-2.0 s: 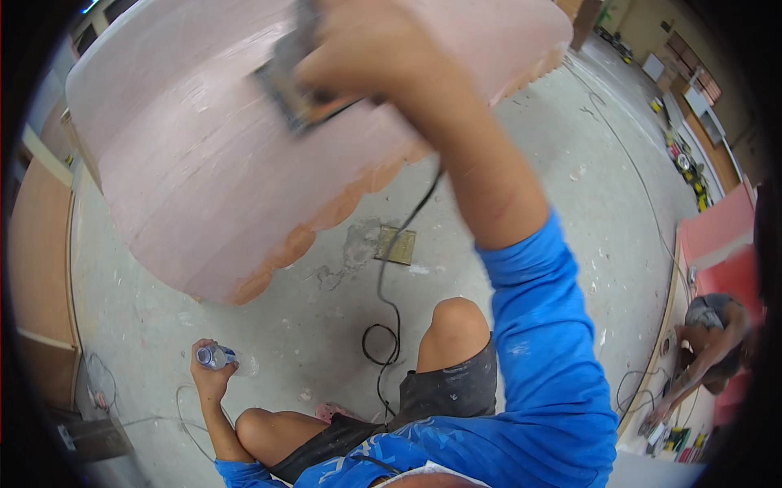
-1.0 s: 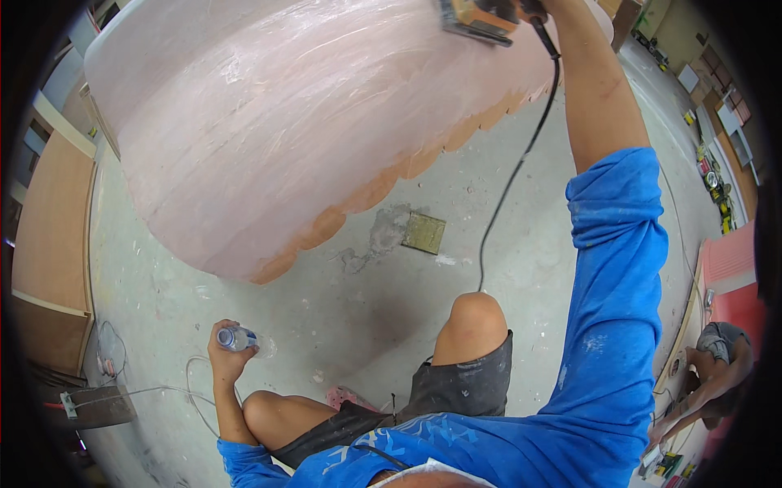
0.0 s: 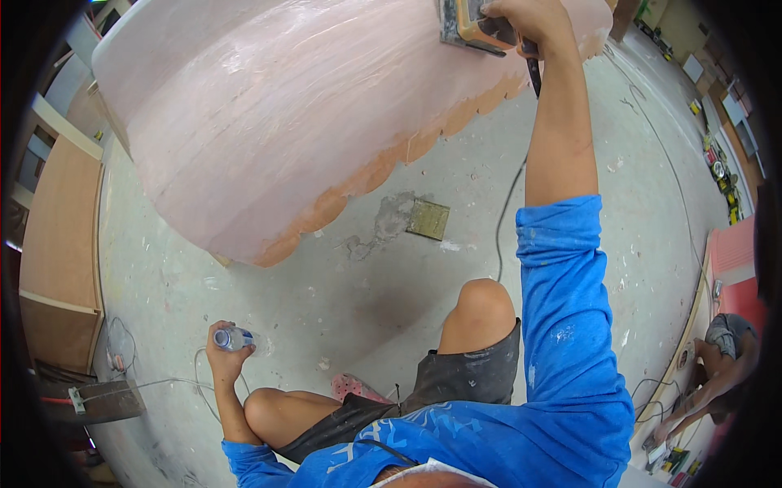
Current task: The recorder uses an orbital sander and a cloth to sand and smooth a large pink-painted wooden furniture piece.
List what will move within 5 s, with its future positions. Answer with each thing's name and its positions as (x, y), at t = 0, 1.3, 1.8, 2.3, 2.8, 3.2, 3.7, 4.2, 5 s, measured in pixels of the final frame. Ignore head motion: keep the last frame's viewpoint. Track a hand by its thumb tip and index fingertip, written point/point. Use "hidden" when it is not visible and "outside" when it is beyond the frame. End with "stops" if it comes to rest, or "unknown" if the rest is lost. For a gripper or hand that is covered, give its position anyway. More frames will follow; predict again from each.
gray and orange electric sander: (479, 24) (285, 143) (473, 73) (379, 140) (457, 114) (383, 159) (400, 134) (386, 146) (338, 192)
clear plastic water bottle with blue label: (236, 338) (246, 321) (236, 343) (249, 328) (239, 335) (245, 309) (227, 334) (230, 337) (236, 345)
left hand: (251, 349)/(228, 327) (259, 333)/(235, 307) (250, 353)/(227, 329) (258, 337)/(234, 313) (252, 344)/(230, 319) (256, 320)/(230, 300) (245, 343)/(217, 324) (242, 345)/(215, 326) (252, 351)/(222, 337)
right hand: (486, 15)/outside (290, 180)/(267, 115) (476, 80)/(519, 61) (368, 180)/(397, 139) (450, 127)/(501, 110) (373, 194)/(402, 163) (387, 162)/(443, 120) (382, 177)/(421, 139) (342, 226)/(355, 197)

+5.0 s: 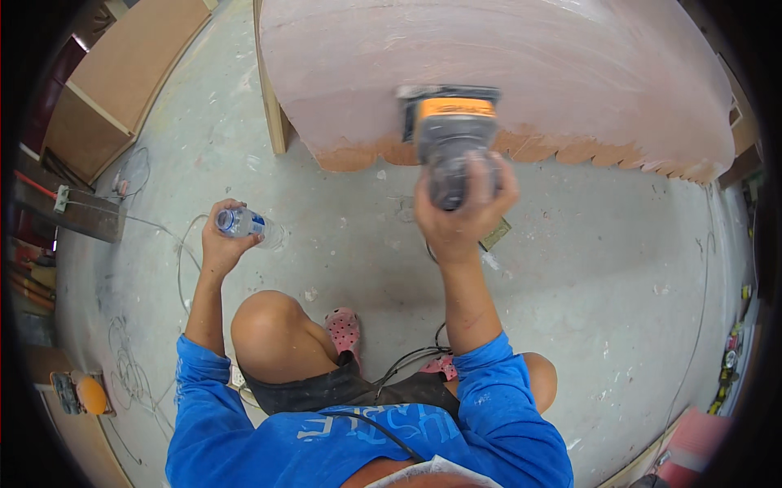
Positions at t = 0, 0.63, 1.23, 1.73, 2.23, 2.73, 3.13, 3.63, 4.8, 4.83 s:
gray and orange electric sander: (455, 137) (503, 136) (564, 143) (621, 153) (583, 145) (645, 146) (565, 119) (658, 137) (552, 108) (547, 109)
clear plastic water bottle with blue label: (247, 223) (282, 222) (255, 236) (260, 270) (295, 222) (299, 234) (310, 225) (299, 241) (337, 236) (342, 236)
left hand: (257, 238)/(239, 208) (287, 235)/(278, 207) (260, 242)/(240, 210) (241, 258)/(220, 239) (285, 208)/(263, 182) (298, 237)/(277, 201) (310, 218)/(283, 186) (290, 242)/(257, 201) (316, 227)/(260, 185) (320, 225)/(265, 184)
right hand: (432, 173)/(474, 149) (489, 169)/(553, 157) (544, 161)/(603, 162) (606, 162)/(652, 173) (554, 168)/(608, 161) (638, 156)/(672, 170) (537, 157)/(590, 130) (655, 147)/(687, 156) (539, 148)/(595, 115) (527, 155)/(576, 119)

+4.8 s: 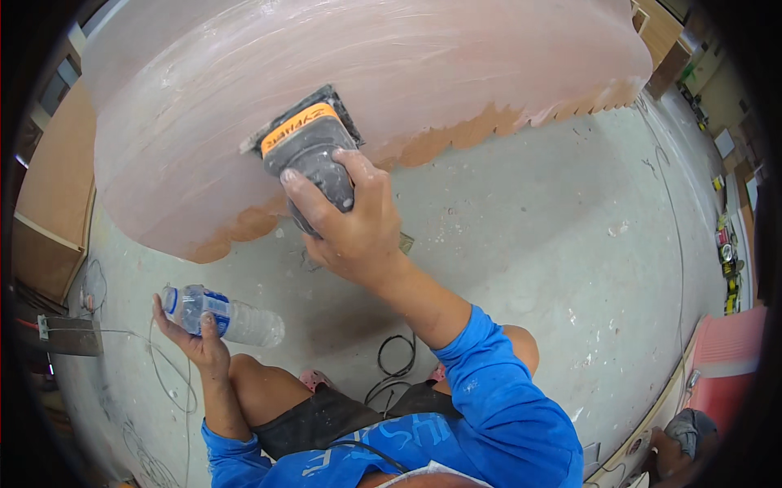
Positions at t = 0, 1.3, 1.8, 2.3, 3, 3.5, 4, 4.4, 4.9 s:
gray and orange electric sander: (309, 149) (522, 69) (452, 62) (517, 37) outside outside (297, 9) outside outside
clear plastic water bottle with blue label: (222, 317) outside outside (204, 8) (145, 326) (186, 340) (191, 342) (191, 365) (202, 351)
left hand: (202, 315)/(155, 296) outside outside outside (131, 313)/(102, 299) (178, 329)/(154, 325) (181, 329)/(158, 325) (179, 354)/(156, 351) (196, 340)/(177, 338)
right hand: (327, 197)/(322, 150) (510, 101)/(555, 62) (435, 119)/(461, 44) (527, 47)/(557, 13) outside outside outside outside outside

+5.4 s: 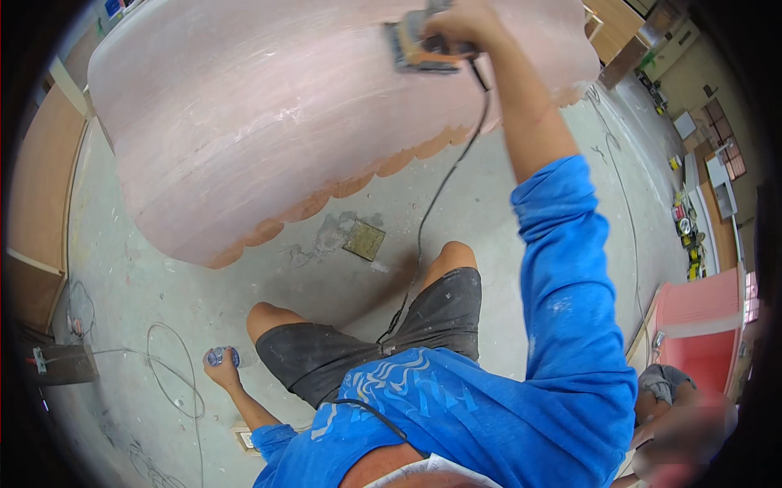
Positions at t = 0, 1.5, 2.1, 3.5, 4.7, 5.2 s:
gray and orange electric sander: (425, 43) (456, 63) (354, 105) (493, 77) (450, 32) (441, 25)
clear plastic water bottle with blue label: (225, 357) (240, 347) (216, 349) (333, 9) (150, 301) (211, 323)
left hand: (227, 344)/(210, 345) (247, 336)/(230, 342) (221, 339)/(197, 351) outside (143, 297)/(106, 277) (220, 316)/(201, 314)
right hand: (432, 27)/outside (466, 69)/(490, 32) (361, 130)/(361, 74) (498, 86)/(516, 55) (443, 22)/outside (446, 7)/outside

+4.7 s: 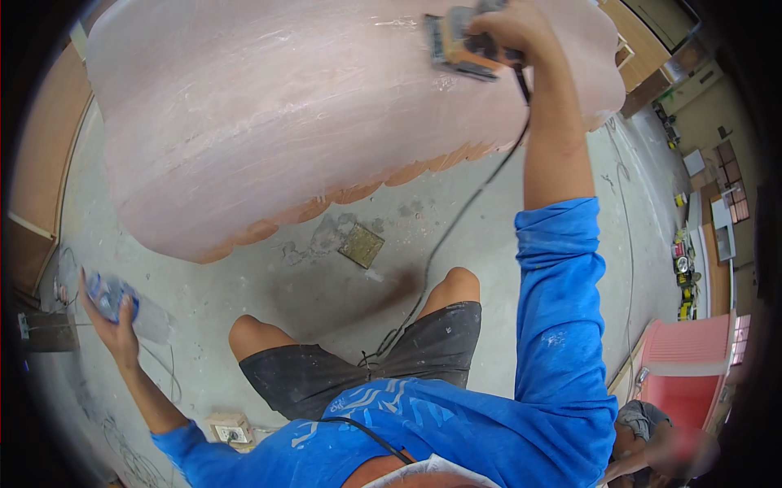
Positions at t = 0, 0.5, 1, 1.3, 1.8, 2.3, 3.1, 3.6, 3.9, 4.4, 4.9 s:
gray and orange electric sander: (467, 43) (458, 34) (336, 106) (471, 66) (380, 114) (353, 104) (401, 152) (494, 130) (434, 174) (488, 70) (481, 146)
clear plastic water bottle with blue label: (126, 307) (189, 324) (201, 338) (207, 331) stops
left hand: (119, 302)/(82, 279) (199, 318)/(179, 315) (210, 331)/(190, 333) (215, 324)/(195, 326) (199, 327)/(177, 331) (188, 305)/(168, 296) (306, 319)/(298, 295) (310, 337)/(303, 315) (311, 324)/(303, 303) (319, 310)/(314, 289) (323, 307)/(319, 287)
right hand: (462, 32)/outside (468, 15)/outside (363, 69)/(368, 14) (481, 51)/(501, 11) (395, 129)/(407, 78) (358, 140)/(351, 108) (381, 180)/(412, 146) (485, 139)/(528, 132) (424, 188)/(464, 180) (501, 56)/(514, 23) (469, 163)/(517, 153)

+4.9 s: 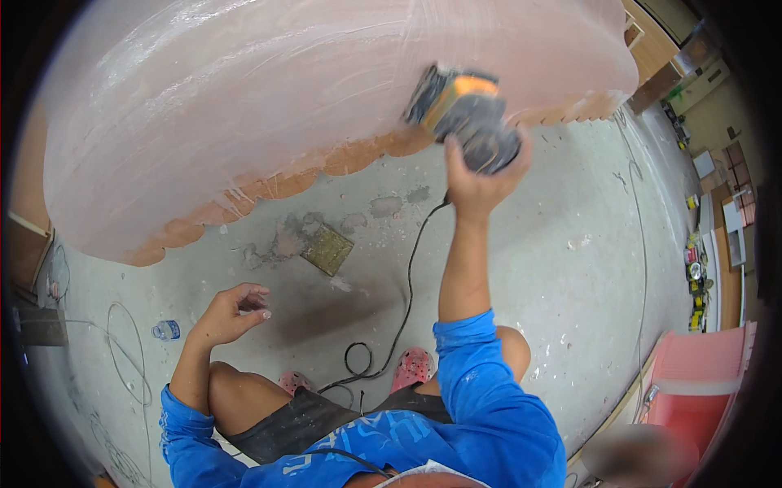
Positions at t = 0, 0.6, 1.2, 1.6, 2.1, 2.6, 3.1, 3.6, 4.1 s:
gray and orange electric sander: (464, 116) outside (401, 139) (400, 38) outside (366, 152) outside (325, 124) (262, 31)
left hand: (266, 318)/(265, 294) (344, 98)/(337, 26) (279, 198)/(293, 160) (284, 213)/(289, 171) (268, 109)/(258, 47) (238, 178)/(235, 135) (216, 130)/(212, 79) (223, 174)/(224, 137) (178, 187)/(156, 155)
right hand: (450, 140)/(517, 125) outside (390, 163)/(453, 148) (411, 53)/outside outside (363, 178)/(414, 159) outside (333, 156)/(377, 115) (260, 16)/outside

